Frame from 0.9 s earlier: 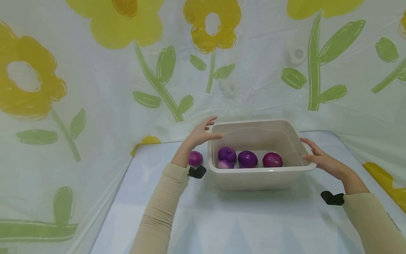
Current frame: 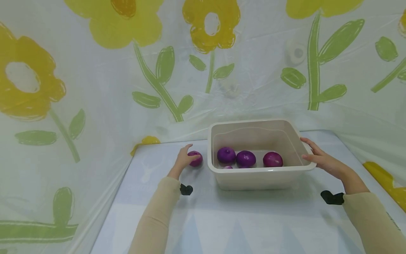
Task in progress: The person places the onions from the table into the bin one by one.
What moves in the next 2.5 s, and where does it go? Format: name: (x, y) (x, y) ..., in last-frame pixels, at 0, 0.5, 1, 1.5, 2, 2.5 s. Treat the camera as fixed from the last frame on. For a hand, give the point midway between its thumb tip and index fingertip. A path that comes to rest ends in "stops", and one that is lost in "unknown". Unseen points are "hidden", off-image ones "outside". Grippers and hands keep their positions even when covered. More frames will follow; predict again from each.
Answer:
purple onion: (195, 159) (195, 159) (193, 156) (190, 136) (213, 121) (257, 160)
left hand: (194, 150) (194, 158) (192, 156) (190, 135) (212, 121) (214, 124)

